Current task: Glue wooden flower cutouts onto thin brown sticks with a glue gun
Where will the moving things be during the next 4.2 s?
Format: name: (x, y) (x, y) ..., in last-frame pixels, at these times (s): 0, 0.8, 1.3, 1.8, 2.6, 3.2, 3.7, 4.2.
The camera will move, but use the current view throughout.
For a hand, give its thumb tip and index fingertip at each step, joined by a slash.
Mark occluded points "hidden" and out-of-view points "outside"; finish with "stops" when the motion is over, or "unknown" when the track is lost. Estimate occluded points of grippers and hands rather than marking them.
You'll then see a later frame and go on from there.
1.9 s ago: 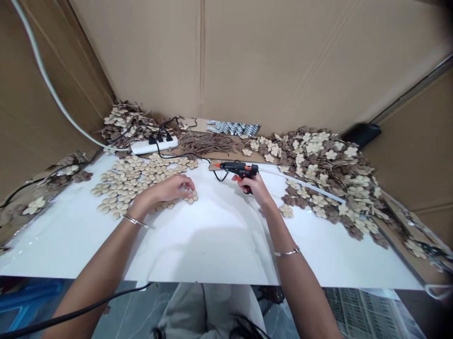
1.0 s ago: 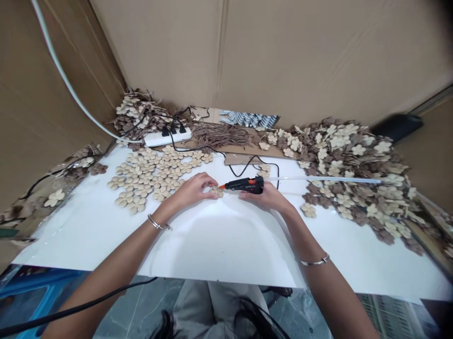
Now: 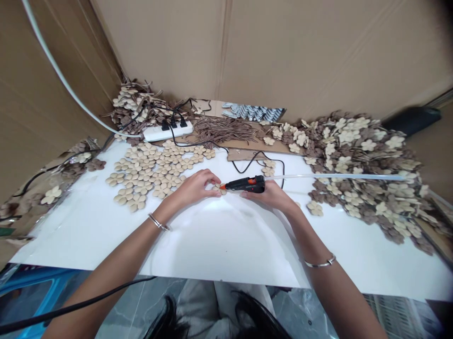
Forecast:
black and orange glue gun: (247, 184) (245, 191) (255, 181) (262, 162) (267, 171) stops
thin brown stick: hidden hidden hidden hidden hidden (246, 110) (253, 154) (255, 170)
left hand: (222, 195)/(221, 185) (222, 194)/(220, 185) (222, 194)/(219, 185) (222, 195)/(218, 185) (231, 134)/(228, 138) (247, 119)/(243, 123) (250, 157)/(249, 152) (252, 170)/(252, 167)
right hand: (242, 194)/(248, 194) (248, 196)/(252, 200) (256, 186)/(261, 190) (267, 168)/(265, 166) (279, 166)/(277, 163) (287, 159)/(280, 160) (273, 166)/(261, 170) (264, 172)/(256, 176)

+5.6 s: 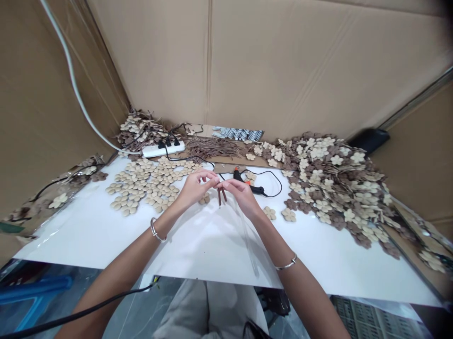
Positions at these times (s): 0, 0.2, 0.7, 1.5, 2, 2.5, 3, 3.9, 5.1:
left hand: (220, 179)/(217, 184) (218, 177)/(215, 182) (213, 174)/(209, 177) (218, 181)/(216, 186) (217, 181)/(213, 184) (216, 180)/(212, 185) (218, 182)/(213, 186) stops
right hand: (225, 183)/(219, 187) (223, 185)/(217, 189) (221, 186)/(217, 191) (218, 188)/(215, 192) (220, 186)/(219, 188) (217, 188)/(213, 192) (216, 187)/(214, 191) (215, 188)/(211, 194) (216, 188)/(215, 194)

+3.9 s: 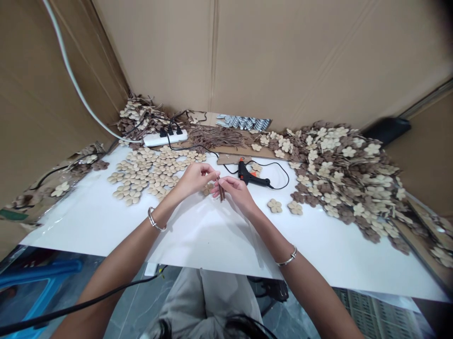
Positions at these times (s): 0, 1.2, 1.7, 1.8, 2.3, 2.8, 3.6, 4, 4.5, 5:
thin brown stick: (221, 191) (222, 191) (220, 196) (219, 196) (217, 195) (217, 196) (217, 194) (212, 189) stops
left hand: (221, 173)/(216, 180) (221, 173)/(216, 180) (206, 178)/(207, 181) (205, 180)/(207, 182) (205, 182)/(206, 184) (208, 184)/(207, 186) stops
right hand: (220, 179)/(216, 185) (221, 178)/(220, 185) (213, 188)/(215, 193) (212, 188)/(213, 193) (208, 188)/(212, 195) (207, 189)/(212, 195) (207, 190)/(211, 195) (213, 187)/(209, 187) (216, 192)/(207, 190) (217, 194)/(207, 190)

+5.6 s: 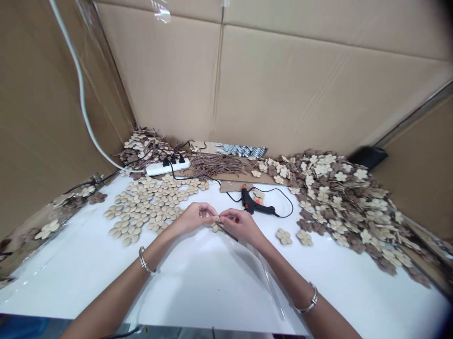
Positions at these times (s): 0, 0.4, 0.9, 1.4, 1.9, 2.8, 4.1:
black and orange glue gun: (248, 201) (248, 201) (248, 201) (248, 201) (249, 202) (254, 200) (247, 212)
pale wooden flower cutout: (217, 224) (219, 222) (220, 221) (227, 225) (226, 220) (220, 210) (221, 213)
thin brown stick: (226, 232) (229, 230) (228, 228) (230, 226) (230, 223) (223, 210) (220, 207)
left hand: (220, 218)/(216, 218) (224, 219)/(217, 223) (224, 217)/(219, 223) (230, 221)/(226, 228) (229, 221)/(226, 224) (221, 209)/(220, 212) (222, 209)/(222, 212)
right hand: (222, 218)/(219, 220) (223, 215)/(222, 216) (228, 214)/(228, 221) (228, 211)/(221, 218) (263, 208)/(257, 197) (253, 208)/(252, 206) (244, 217)/(255, 221)

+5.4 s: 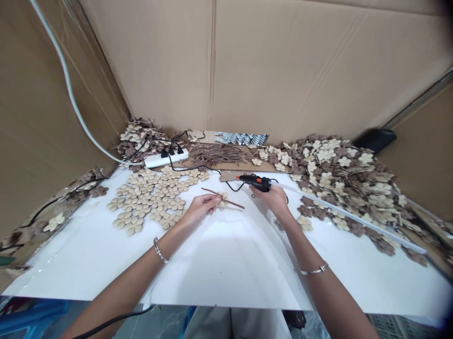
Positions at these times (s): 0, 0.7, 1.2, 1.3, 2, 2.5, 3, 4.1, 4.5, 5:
black and orange glue gun: (255, 182) (251, 183) (249, 189) (249, 189) (249, 189) (249, 189) (249, 189) (249, 189) (251, 191) (262, 180)
pale wooden flower cutout: (222, 201) (222, 200) (225, 203) (224, 204) (225, 204) (225, 204) (227, 205) (140, 149) hidden hidden
thin brown stick: (224, 199) (224, 199) (226, 202) (226, 202) (232, 207) (233, 208) (233, 207) hidden hidden hidden
pale wooden flower cutout: hidden hidden hidden hidden hidden hidden hidden hidden (186, 188) (221, 201)
left hand: (222, 198)/(222, 200) (222, 198)/(222, 201) (226, 200)/(224, 204) (227, 201)/(223, 206) (227, 201)/(226, 205) (227, 201)/(226, 204) (228, 203)/(225, 206) (147, 147)/(147, 149) (189, 192)/(189, 190) (222, 204)/(223, 202)
right hand: (251, 187)/(256, 193) (257, 188)/(255, 185) (234, 187)/(230, 187) (223, 189)/(220, 191) (229, 199)/(227, 197) (228, 201)/(226, 201) (229, 203)/(229, 207) (257, 194)/(249, 190) (265, 200)/(255, 187) (260, 190)/(257, 182)

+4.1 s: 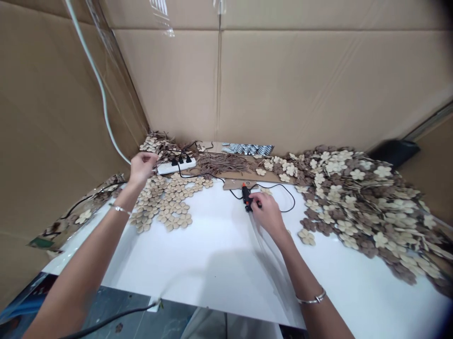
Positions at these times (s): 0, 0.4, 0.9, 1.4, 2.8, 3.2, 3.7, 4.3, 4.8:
black and orange glue gun: (247, 197) (249, 200) (258, 190) (240, 205) (240, 207) (241, 208) (250, 184) (248, 200) (251, 198)
pale wooden flower cutout: hidden (190, 194) (221, 208) stops
left hand: (159, 157)/(159, 158) (192, 198)/(193, 196) (222, 211)/(223, 209) (221, 213)/(220, 205) (221, 215)/(219, 205) (221, 214)/(220, 206) (221, 215)/(219, 206) (220, 197)/(218, 197) (231, 169)/(233, 171)
right hand: (255, 203)/(249, 199) (266, 210)/(257, 197) (259, 199)/(257, 192) (238, 214)/(240, 211) (243, 216)/(246, 217) (244, 215)/(246, 217) (249, 189)/(256, 190) (261, 206)/(257, 193) (258, 194)/(258, 199)

